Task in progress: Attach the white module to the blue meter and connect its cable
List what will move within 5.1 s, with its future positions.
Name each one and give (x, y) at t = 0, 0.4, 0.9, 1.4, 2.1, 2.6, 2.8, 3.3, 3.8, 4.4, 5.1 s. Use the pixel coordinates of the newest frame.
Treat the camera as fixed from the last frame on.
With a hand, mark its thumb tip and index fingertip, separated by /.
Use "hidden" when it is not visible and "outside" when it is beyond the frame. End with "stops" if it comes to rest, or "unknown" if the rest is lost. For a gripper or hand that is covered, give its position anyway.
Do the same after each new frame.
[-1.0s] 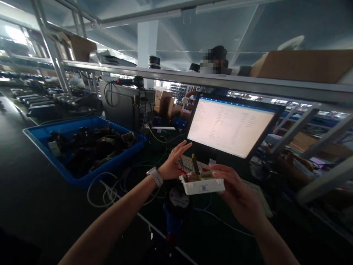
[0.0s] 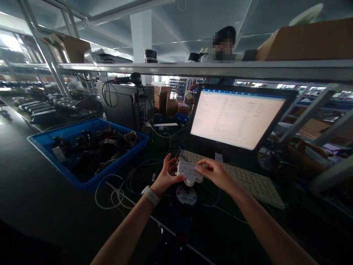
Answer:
white plastic module: (189, 172) (191, 173) (196, 176) stops
left hand: (185, 176)/(170, 154) (183, 168)/(179, 165) (189, 173)/(185, 169) (187, 173)/(183, 168) (185, 172)/(181, 169) (188, 172)/(184, 169) stops
right hand: (194, 166)/(195, 164) (194, 177)/(196, 166) (198, 188)/(197, 178) stops

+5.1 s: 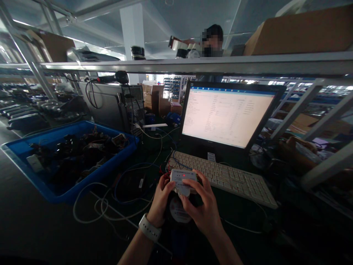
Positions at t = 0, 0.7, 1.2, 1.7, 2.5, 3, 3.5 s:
white plastic module: (183, 181) (183, 181) (183, 181) (184, 182) (180, 186) (178, 189) (184, 185)
blue cable with adapter plug: hidden hidden hidden hidden (164, 175) (177, 173) (172, 159)
left hand: (175, 179)/(174, 174) (175, 179)/(174, 174) (175, 179)/(173, 174) (159, 183)/(159, 176) (150, 181)/(159, 172) (164, 169)/(160, 158) (177, 165)/(168, 150)
right hand: (183, 196)/(184, 183) (184, 195)/(183, 183) (184, 195)/(185, 180) (185, 194)/(195, 171) (186, 182)/(182, 167) (188, 178)/(183, 176) (188, 186)/(196, 166)

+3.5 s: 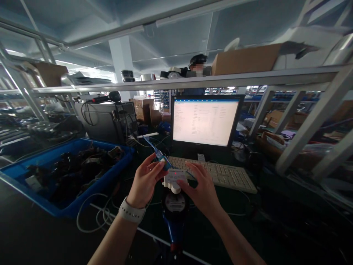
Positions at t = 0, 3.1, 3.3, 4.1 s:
blue cable with adapter plug: (162, 159) hidden hidden (169, 165)
black computer mouse: hidden (343, 241) (333, 239) (330, 236)
right hand: (177, 180)/(183, 164) (326, 236)/(319, 219) (323, 237)/(317, 220) (318, 233)/(312, 216)

